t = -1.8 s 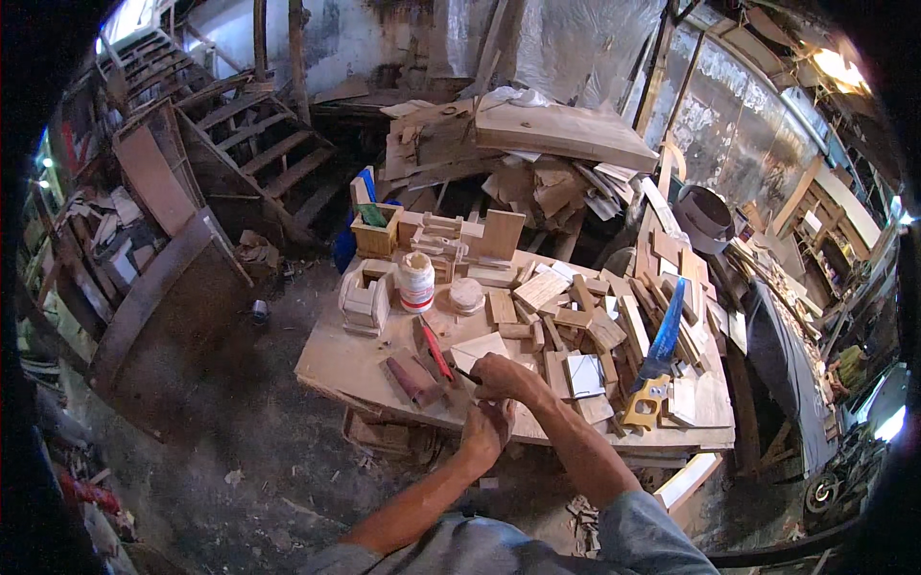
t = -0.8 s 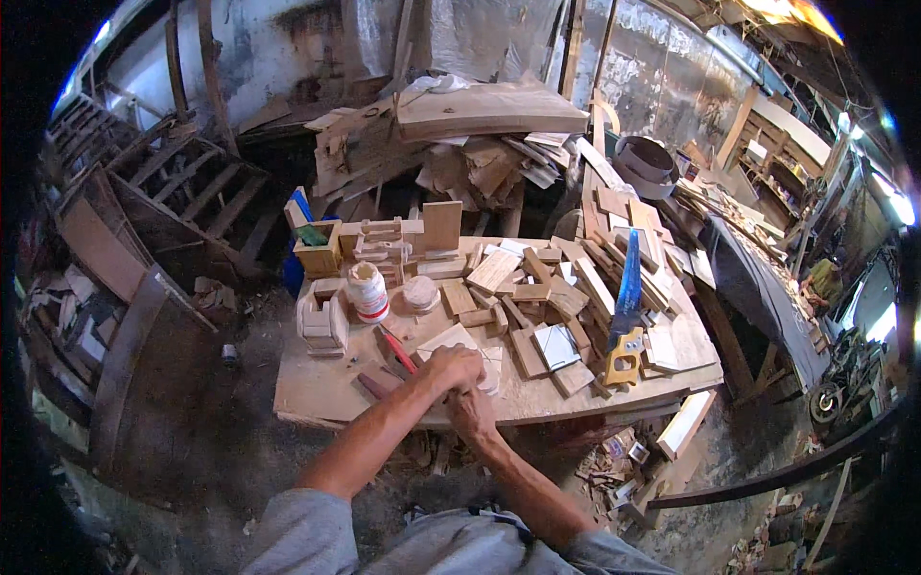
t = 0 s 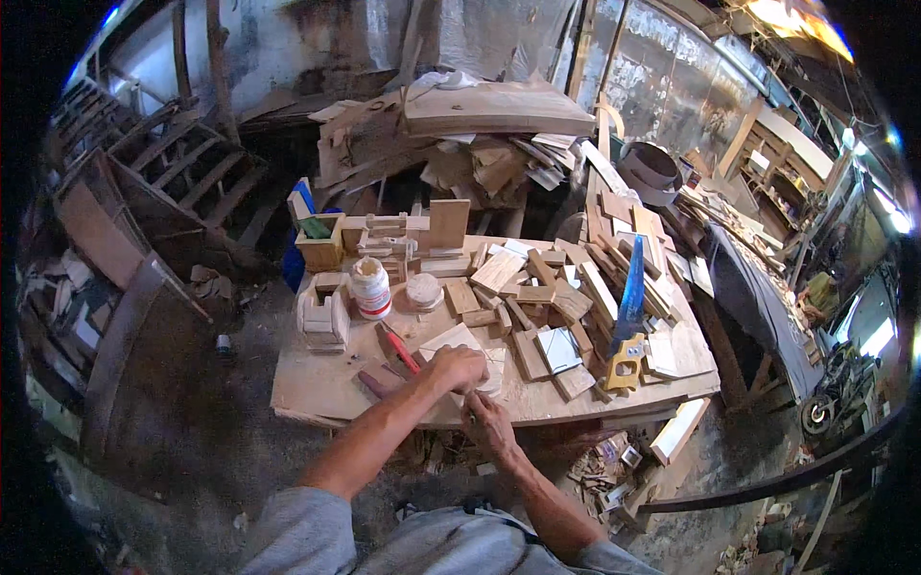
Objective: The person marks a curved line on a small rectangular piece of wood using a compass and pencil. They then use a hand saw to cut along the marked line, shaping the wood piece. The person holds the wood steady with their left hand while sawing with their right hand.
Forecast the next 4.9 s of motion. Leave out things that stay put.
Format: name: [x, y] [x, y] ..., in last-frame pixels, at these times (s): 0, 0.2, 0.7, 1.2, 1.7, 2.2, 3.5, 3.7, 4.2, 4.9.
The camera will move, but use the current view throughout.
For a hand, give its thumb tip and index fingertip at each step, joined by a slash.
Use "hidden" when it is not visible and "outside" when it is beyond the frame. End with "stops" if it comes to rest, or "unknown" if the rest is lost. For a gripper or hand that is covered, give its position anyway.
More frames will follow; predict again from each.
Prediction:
dark pencil: [472, 411] [466, 407] [492, 397] [521, 387] [520, 372] [503, 344] [517, 370] [516, 391] [469, 401] [498, 437]
right hand: [468, 410]/[466, 396] [461, 407]/[459, 391] [492, 407]/[492, 396] [508, 385]/[507, 385] [506, 372]/[507, 374] [491, 351]/[495, 354] [505, 374]/[504, 373] [504, 393]/[503, 384] [467, 411]/[469, 400] [488, 437]/[493, 425]

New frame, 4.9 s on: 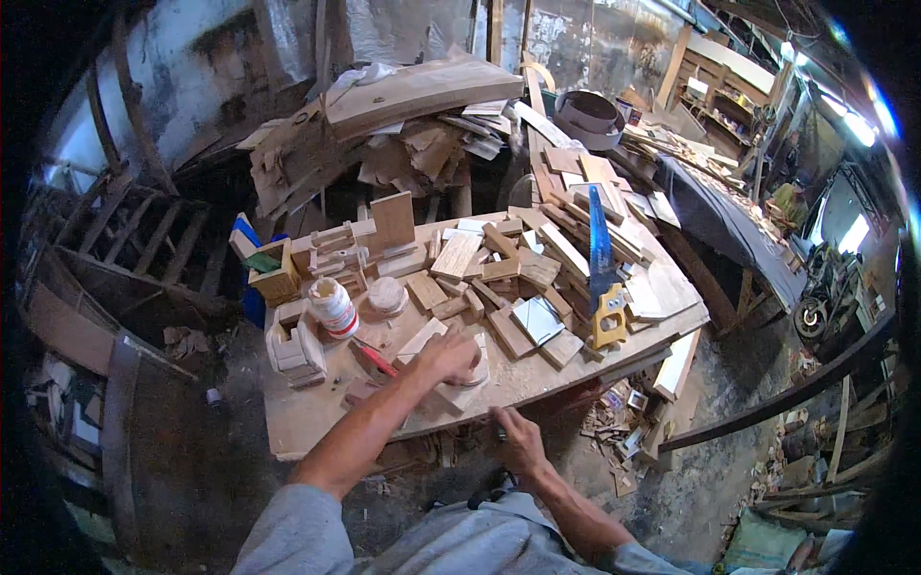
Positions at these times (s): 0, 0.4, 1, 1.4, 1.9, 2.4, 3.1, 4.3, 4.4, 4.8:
round wooden disc: [469, 368] [465, 371] [462, 391] [505, 392] [446, 403] [365, 374] [382, 291] stops
dark pencil: [499, 425] [538, 344] [485, 337] stops
left hand: [462, 373]/[466, 363] [459, 378]/[453, 361] [463, 405]/[451, 373] [487, 418]/[461, 384] [463, 416]/[434, 380] [383, 381]/[349, 359] [393, 302]/[376, 286] [397, 314]/[362, 293] [406, 306]/[371, 289] [397, 308]/[364, 291]
right hand: [491, 426]/[492, 413] [523, 356]/[532, 359] [492, 393]/[488, 367] [507, 398]/[506, 371] [471, 408]/[465, 381] [489, 403]/[485, 384] [492, 408]/[488, 384] stops

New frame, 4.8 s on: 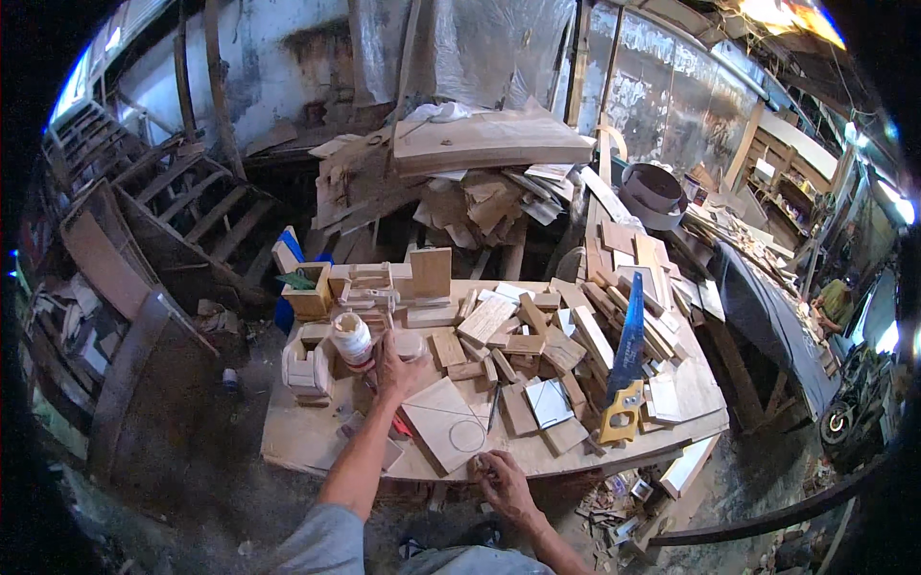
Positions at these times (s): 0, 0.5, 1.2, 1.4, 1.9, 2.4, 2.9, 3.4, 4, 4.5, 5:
small marked wooden board: [445, 423] [445, 423] [445, 423] [445, 423] [445, 423] [445, 423] [444, 419] [452, 416] [470, 433] [440, 434] [380, 443]
dark pencil: [492, 407] [492, 407] [497, 391] [494, 396] [405, 390] [385, 381] stops
hand saw with yellow handle: [626, 368] [626, 368] [626, 368] [626, 368] [626, 368] [626, 368] [626, 368] [626, 368] [626, 368] [632, 368] [595, 442]
reddish-brown sandpaper: [370, 440] [375, 447] [353, 424] [353, 424] [353, 424] [353, 424] [351, 412] [400, 414] [407, 408] [398, 400] [414, 410]
red utility knife: [400, 425] [400, 425] [400, 425] [400, 425] [400, 425] [400, 425] [400, 425] [403, 395] [411, 382] stops
left hand: [420, 355]/[393, 331] [397, 460]/[383, 433] [448, 463]/[440, 432] [460, 466]/[455, 436] [446, 463]/[441, 441] [436, 454]/[415, 434] [386, 420]/[353, 405] [416, 411]/[391, 398] [456, 429]/[451, 416] [425, 426]/[427, 415] [377, 424]/[387, 415]
right hand: [482, 477]/[483, 457] [493, 454]/[499, 437] [491, 404]/[499, 395] [494, 404]/[500, 399] [413, 392]/[418, 376] [525, 438]/[524, 425] [430, 451]/[455, 398] [442, 459]/[470, 394] [566, 417]/[588, 404] [638, 414]/[640, 410] [590, 499]/[602, 489]

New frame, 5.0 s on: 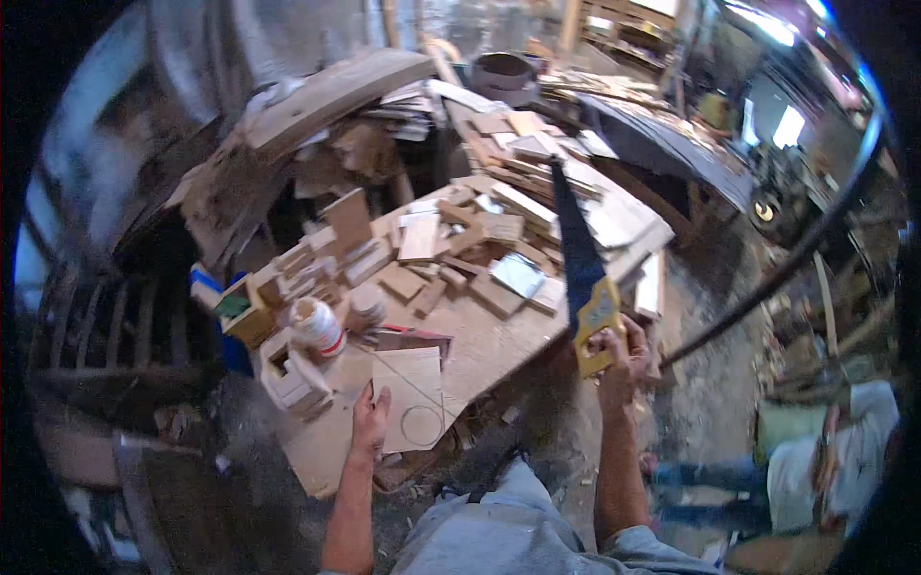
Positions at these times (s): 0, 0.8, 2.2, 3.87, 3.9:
small marked wooden board: [407, 398] [419, 427] [398, 430] [390, 432] [389, 431]
hand saw with yellow handle: [587, 279] [652, 433] [342, 503] [335, 465] [346, 465]
left hand: [388, 389]/[390, 376] [413, 401]/[420, 396] [440, 426]/[455, 402] [434, 436]/[454, 421] [434, 436]/[455, 421]
right hand: [613, 331]/[616, 318] [668, 497]/[678, 480] [334, 527]/[372, 530] [336, 489]/[359, 492] [352, 484]/[375, 484]

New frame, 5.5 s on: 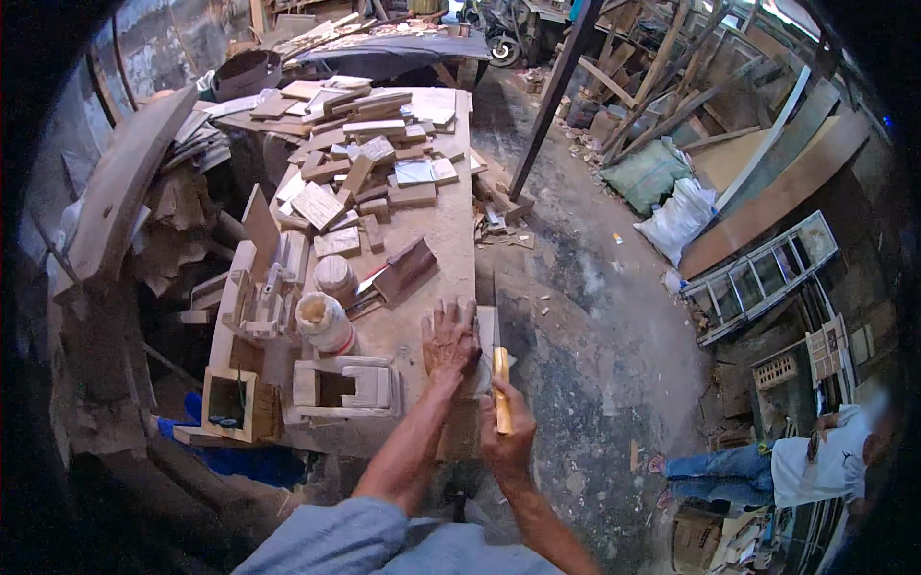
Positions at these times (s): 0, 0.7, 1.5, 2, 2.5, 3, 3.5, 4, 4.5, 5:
small marked wooden board: [466, 346] [465, 330] [466, 333] [466, 334] [457, 328] [462, 329] [468, 333] [453, 329] [460, 330] [456, 323]
hand saw with yellow handle: [499, 354] [497, 342] [500, 333] [515, 352] [502, 372] [502, 350] [505, 337] [511, 389] [500, 348] [496, 345]
left hand: [471, 326]/[468, 297] [480, 316]/[476, 286] [484, 317]/[481, 289] [483, 314]/[480, 288] [479, 309]/[471, 282] [484, 311]/[477, 285] [482, 316]/[473, 290] [475, 307]/[466, 284] [481, 307]/[470, 284] [479, 316]/[475, 289]
right hand: [491, 396]/[504, 376] [492, 387]/[507, 366] [494, 368]/[509, 352] [512, 381]/[524, 363] [498, 423]/[517, 394] [501, 390]/[514, 370] [497, 373]/[508, 357] [511, 442]/[529, 411] [498, 389]/[510, 369] [493, 395]/[506, 372]

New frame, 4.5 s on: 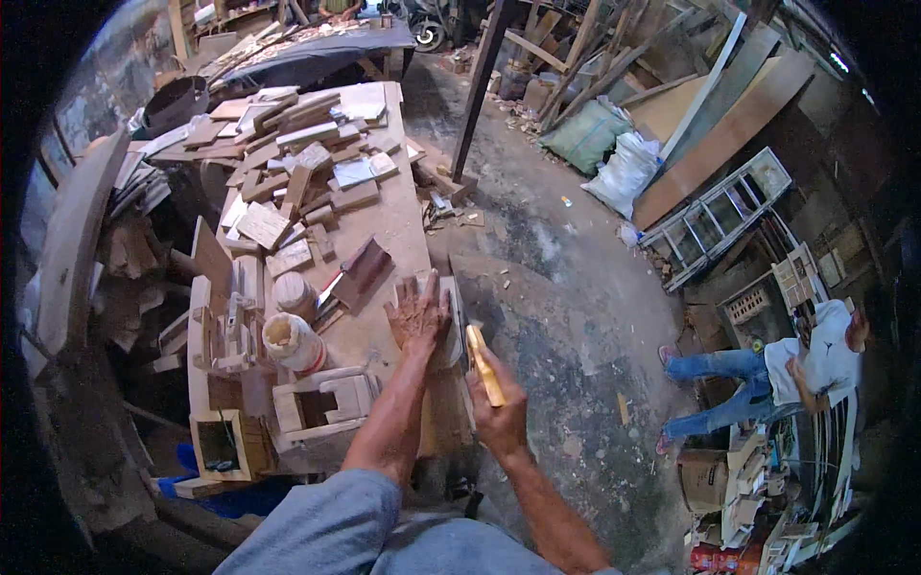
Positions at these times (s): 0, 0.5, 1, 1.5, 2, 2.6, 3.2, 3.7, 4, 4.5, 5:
small marked wooden board: [429, 321] [423, 314] [427, 312] [415, 311] [419, 312] [424, 316] [422, 316] [417, 311] [419, 311] [416, 308] [413, 305]
hand saw with yellow handle: [472, 332] [467, 330] [481, 319] [469, 330] [471, 345] [473, 348] [478, 322] [467, 338] [471, 368] [483, 418] [530, 462]
right hand: [478, 373]/[486, 351] [474, 379]/[483, 354] [481, 352]/[489, 330] [478, 377]/[486, 347] [485, 398]/[493, 370] [482, 405]/[494, 374] [497, 350]/[496, 335] [475, 396]/[484, 368] [478, 426]/[485, 397] [488, 470]/[496, 442] [535, 485]/[535, 460]

